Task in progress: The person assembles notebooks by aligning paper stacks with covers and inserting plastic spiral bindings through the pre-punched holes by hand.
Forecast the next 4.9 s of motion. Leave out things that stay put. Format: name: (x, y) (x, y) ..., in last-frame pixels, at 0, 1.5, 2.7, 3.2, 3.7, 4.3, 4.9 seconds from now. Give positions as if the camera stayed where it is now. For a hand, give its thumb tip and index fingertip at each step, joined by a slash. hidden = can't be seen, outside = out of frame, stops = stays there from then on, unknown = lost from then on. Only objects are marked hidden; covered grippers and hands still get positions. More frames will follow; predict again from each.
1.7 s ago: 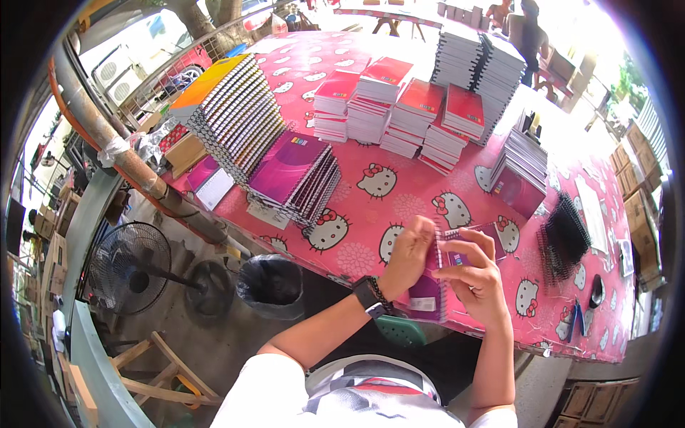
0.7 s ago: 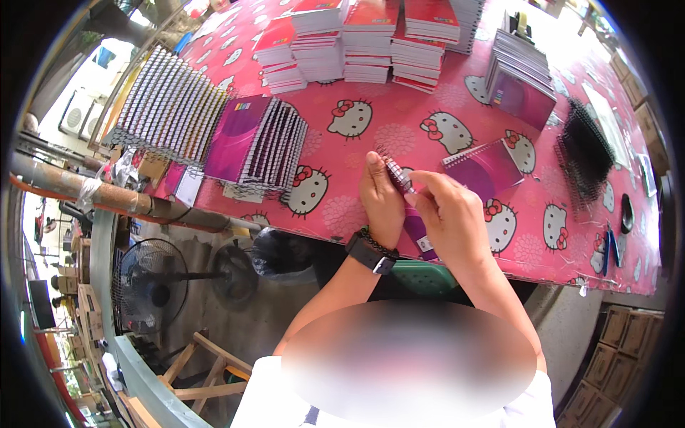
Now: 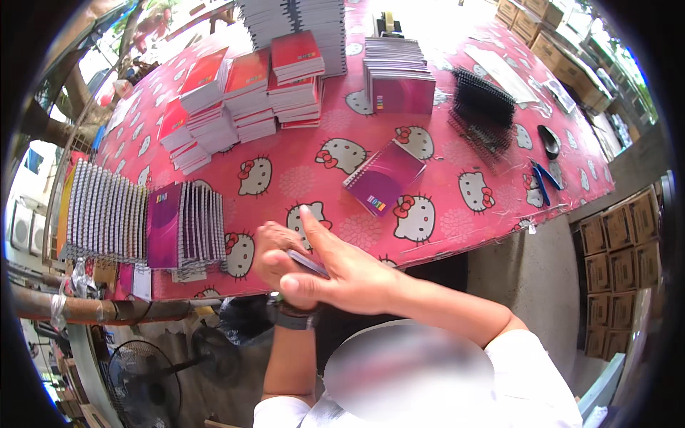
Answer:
small purple notebook: (308, 264) (371, 260) (326, 233) (329, 240) (322, 253) (332, 220) (360, 234)
smooth black stone: (549, 141) (549, 141) (542, 148) (337, 223) (287, 246) (349, 174) (460, 134)
black spiral coil: hidden (353, 219) (320, 224) (319, 226) (314, 245) (323, 207) (376, 196)
left hand: (282, 237)/(286, 245) (324, 187)/(318, 161) (286, 200)/(301, 203) (266, 195)/(302, 211) (257, 215)/(282, 207) (258, 171)/(287, 160) (364, 162)/(360, 164)
right hand: (289, 292)/(298, 221) (366, 260)/(370, 221) (536, 148)/(543, 139) (352, 228)/(334, 211) (303, 241)/(301, 218) (338, 178)/(350, 159) (367, 163)/(372, 164)

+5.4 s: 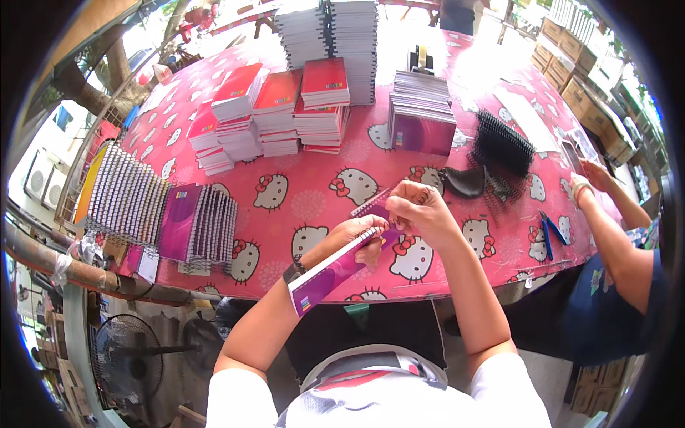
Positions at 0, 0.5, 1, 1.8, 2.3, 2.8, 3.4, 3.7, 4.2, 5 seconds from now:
small purple notebook: (333, 272) (331, 283) (324, 312) (328, 339) (342, 360) (338, 364) (333, 350) (330, 336) (334, 322) (335, 294)
black spiral coil: (372, 227) (389, 231) (411, 260) (438, 283) (448, 297) (420, 305) (513, 186) (510, 166) (516, 165) (508, 178)
left hand: (377, 218)/(384, 232) (382, 237)/(383, 250) (384, 271)/(390, 287) (392, 304)/(402, 314) (409, 339)/(410, 350) (398, 333)/(406, 341) (391, 317)/(397, 326) (377, 296)/(387, 301) (379, 284)/(387, 287) (380, 257)/(387, 258)
right hand: (388, 210)/(391, 207) (386, 221)/(390, 220) (404, 268)/(417, 260) (424, 295)/(435, 292) (450, 309)/(459, 308) (405, 317)/(412, 308) (513, 182)/(521, 179) (506, 163)/(513, 155) (516, 169)/(523, 161) (529, 191)/(533, 186)

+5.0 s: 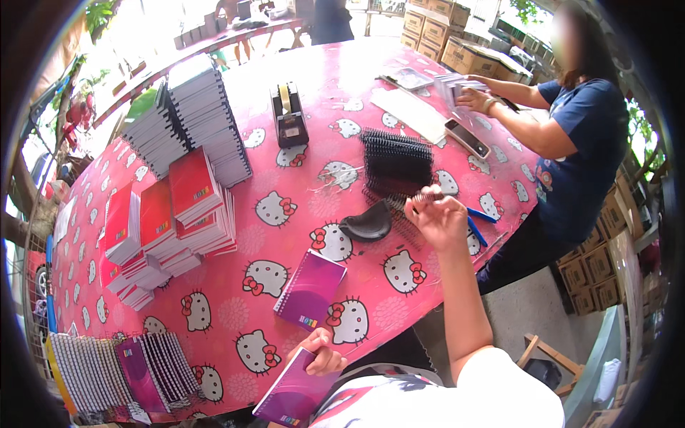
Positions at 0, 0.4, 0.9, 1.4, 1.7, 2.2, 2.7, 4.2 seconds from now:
small purple notebook: (296, 391) (275, 367) (269, 355) (229, 371) (242, 330) (381, 250) (477, 163) hidden
small purple notebook: (310, 290) (310, 290) (310, 290) (318, 301) (317, 323) (409, 240) (486, 167) hidden
black spiral coil: (412, 201) (403, 205) (395, 207) stops
left hand: (318, 339)/(323, 342) (288, 320)/(292, 319) (272, 308)/(276, 311) (219, 307)/(236, 309) (245, 273)/(260, 268) (365, 220)/(383, 205) (461, 175)/(464, 161) (465, 179)/(453, 160)
right hand: (439, 205)/(441, 197) (433, 215)/(435, 205) (406, 200)/(401, 214) (336, 290)/(304, 266) (340, 304)/(321, 287) (412, 254)/(414, 232) (485, 183)/(502, 167) (510, 170)/(491, 163)

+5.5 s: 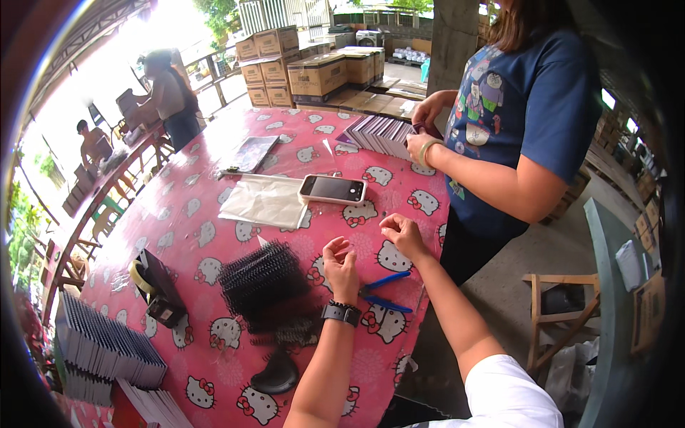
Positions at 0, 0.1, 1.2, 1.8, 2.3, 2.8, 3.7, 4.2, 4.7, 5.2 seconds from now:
left hand: (353, 249)/(342, 237) (353, 249)/(344, 237) (357, 249)/(351, 238) (358, 248)/(351, 238) (359, 248)/(353, 238) (359, 249)/(353, 239) (362, 253)/(358, 243) (363, 253)/(360, 243) (362, 252)/(358, 242) (393, 377)/(397, 371)
right hand: (383, 228)/(381, 225) (383, 228)/(381, 225) (385, 229)/(384, 227) (386, 229)/(384, 227) (387, 230)/(384, 228) (405, 196)/(404, 191) (418, 158)/(426, 147) (414, 152)/(415, 141) (422, 176)/(427, 167) (423, 208)/(420, 197)

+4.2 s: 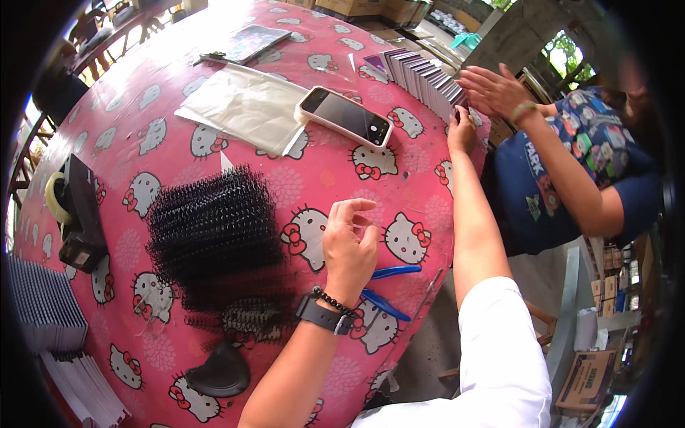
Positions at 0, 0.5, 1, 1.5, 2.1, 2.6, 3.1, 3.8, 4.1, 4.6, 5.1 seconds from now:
left hand: (369, 223)/(370, 208) (366, 219)/(366, 204) outside unknown
right hand: (450, 116)/(456, 105) (450, 146)/(458, 138) (442, 183)/(444, 170) (251, 409)/(237, 401) outside outside unknown

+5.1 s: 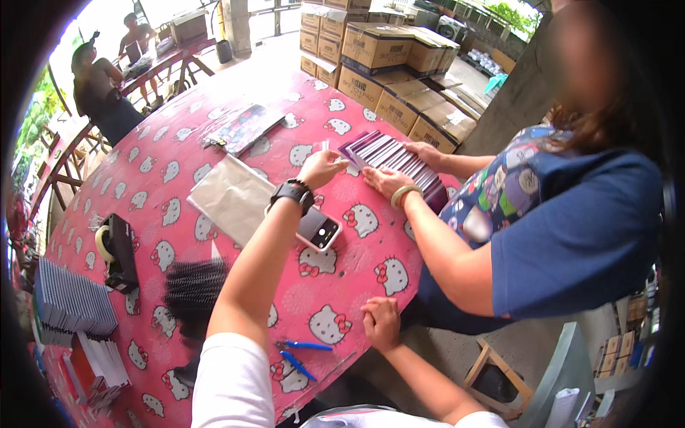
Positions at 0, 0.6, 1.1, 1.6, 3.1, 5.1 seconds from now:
stack of small purple notebooks: (394, 166) (397, 172) (394, 172) (397, 168) (378, 169) (378, 169)
left hand: (347, 163)/(338, 159) (368, 134)/(354, 146) (373, 137)/(357, 147) (384, 160)/(358, 136) (178, 420)/(167, 416) outside
right hand: (368, 314)/(366, 309) (368, 326)/(366, 318) (367, 324)/(365, 317) (367, 324)/(365, 316) (369, 301)/(368, 297) (228, 395)/(225, 379)

